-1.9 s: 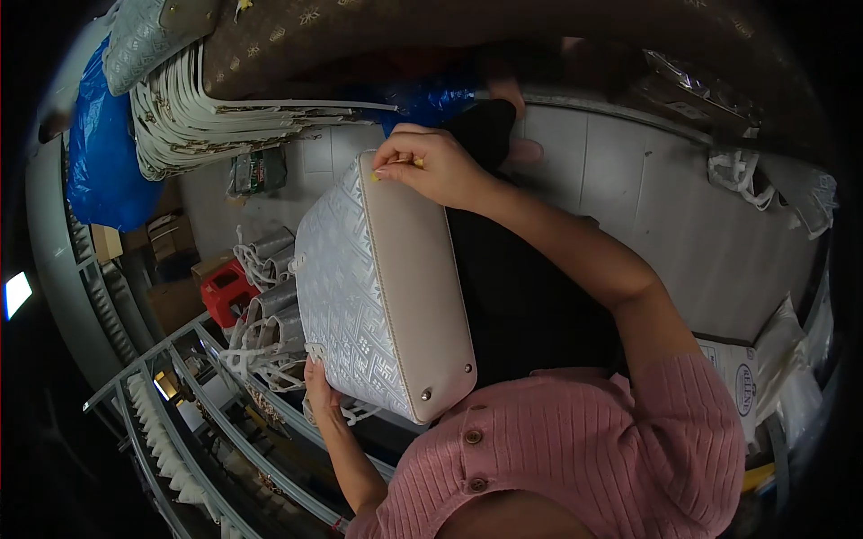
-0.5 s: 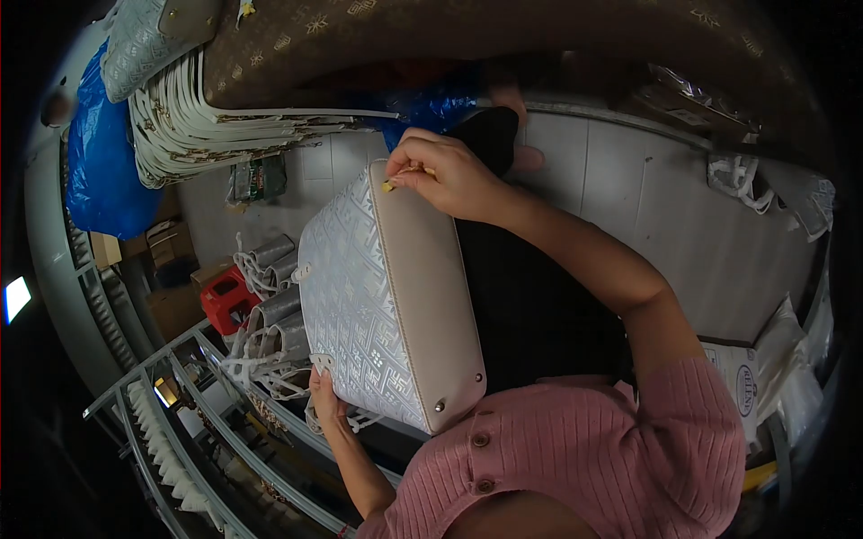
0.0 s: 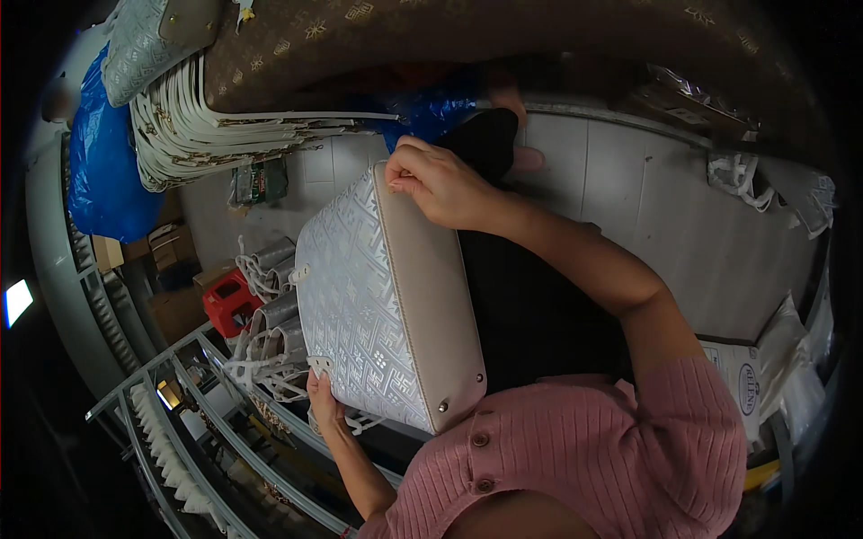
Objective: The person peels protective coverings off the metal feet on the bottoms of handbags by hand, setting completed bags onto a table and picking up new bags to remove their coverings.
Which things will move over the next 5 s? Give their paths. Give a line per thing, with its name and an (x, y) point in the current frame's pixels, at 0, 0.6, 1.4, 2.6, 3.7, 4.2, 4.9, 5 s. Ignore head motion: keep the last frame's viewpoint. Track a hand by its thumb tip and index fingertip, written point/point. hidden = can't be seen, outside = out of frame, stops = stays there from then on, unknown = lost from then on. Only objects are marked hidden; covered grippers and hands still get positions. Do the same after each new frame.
small yellow protective film: (407, 179) (430, 169) hidden hidden hidden hidden hidden hidden
right hand: (395, 183)/(397, 180) (403, 184)/(404, 181) (448, 190)/(445, 180) (503, 182)/(501, 179) (448, 187)/(445, 181) stops

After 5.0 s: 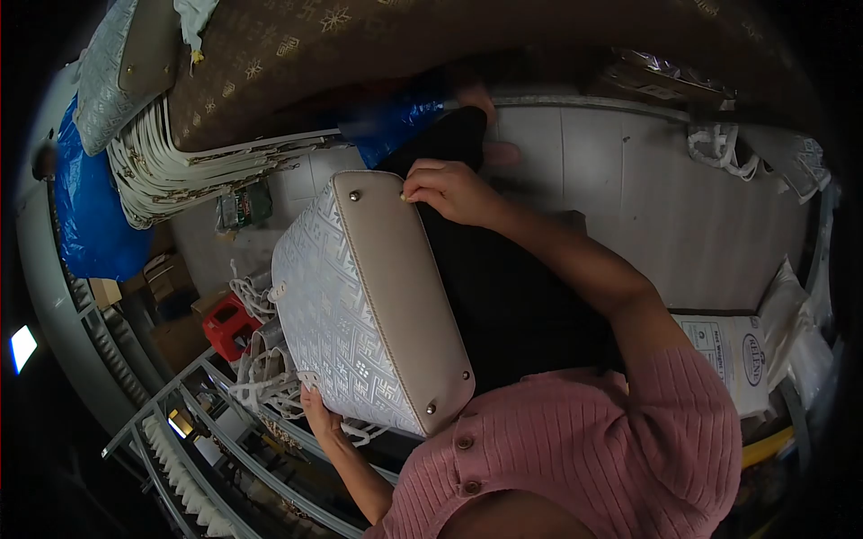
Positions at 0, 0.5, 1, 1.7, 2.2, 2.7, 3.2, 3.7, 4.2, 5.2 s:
silver patterned handbag with beige base: (367, 302) (369, 301) (370, 301) (375, 298) (308, 345) hidden hidden hidden hidden hidden
silver patterned handbag with beige base: hidden hidden hidden hidden hidden hidden hidden hidden (250, 465) (328, 423)
small yellow protective film: (405, 197) (407, 195) (409, 193) (422, 186) hidden hidden hidden hidden hidden hidden
left hand: (314, 386)/(313, 366) (314, 387)/(313, 365) (317, 386)/(314, 365) (319, 379)/(318, 358) (278, 434)/(260, 401) unknown
right hand: (413, 199)/(411, 194) (412, 195)/(407, 191) (419, 188)/(415, 186) (424, 183)/(423, 185) (498, 171)/(496, 167) (483, 256)/(472, 256) (502, 244)/(493, 245) (520, 226)/(509, 231) (515, 244)/(506, 247) (380, 317)/(382, 321)

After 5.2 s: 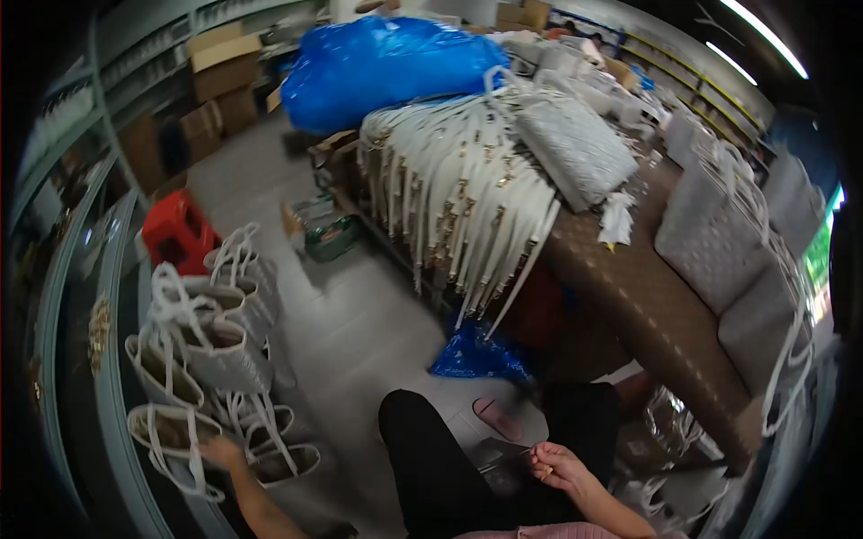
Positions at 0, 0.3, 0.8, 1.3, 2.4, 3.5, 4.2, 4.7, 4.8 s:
silver patterned handbag with beige base: (182, 437) (197, 442) (485, 423) (663, 443) hidden (498, 414) stops
left hand: (220, 442)/(217, 443) (229, 435)/(224, 435) (391, 486)/(377, 471) (541, 474)/(537, 449) unknown
right hand: (541, 447)/(536, 451) (567, 449)/(563, 459) (599, 439)/(587, 446) (632, 452)/(621, 442) (614, 483)/(618, 476) stops

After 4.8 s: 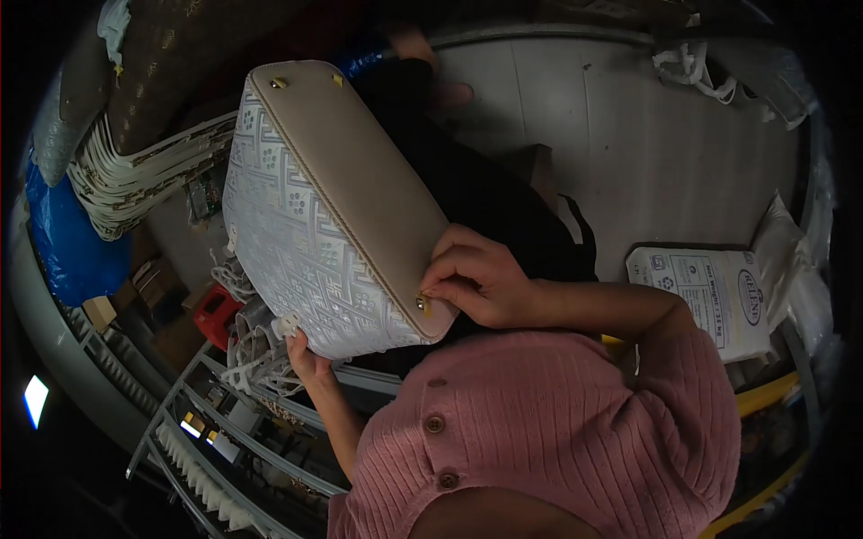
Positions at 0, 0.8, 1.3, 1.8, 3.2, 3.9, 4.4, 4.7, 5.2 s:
right hand: (433, 292)/(429, 287) (443, 296)/(446, 292) (483, 238)/(480, 227) (469, 249)/(470, 247) (485, 248)/(487, 243) (488, 246)/(487, 239) (487, 222)/(492, 215) (485, 144)/(488, 140) (362, 63)/(348, 66)

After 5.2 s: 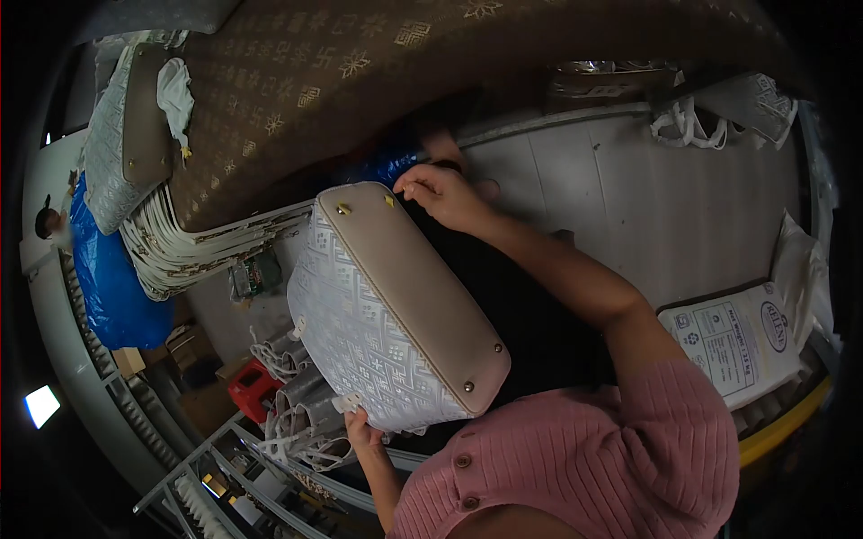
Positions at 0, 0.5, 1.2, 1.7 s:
small yellow protective film: (344, 209) (348, 203) (351, 192) hidden
right hand: (408, 184)/(396, 186) (359, 192)/(358, 194) (363, 188)/(368, 190) (403, 180)/(404, 180)

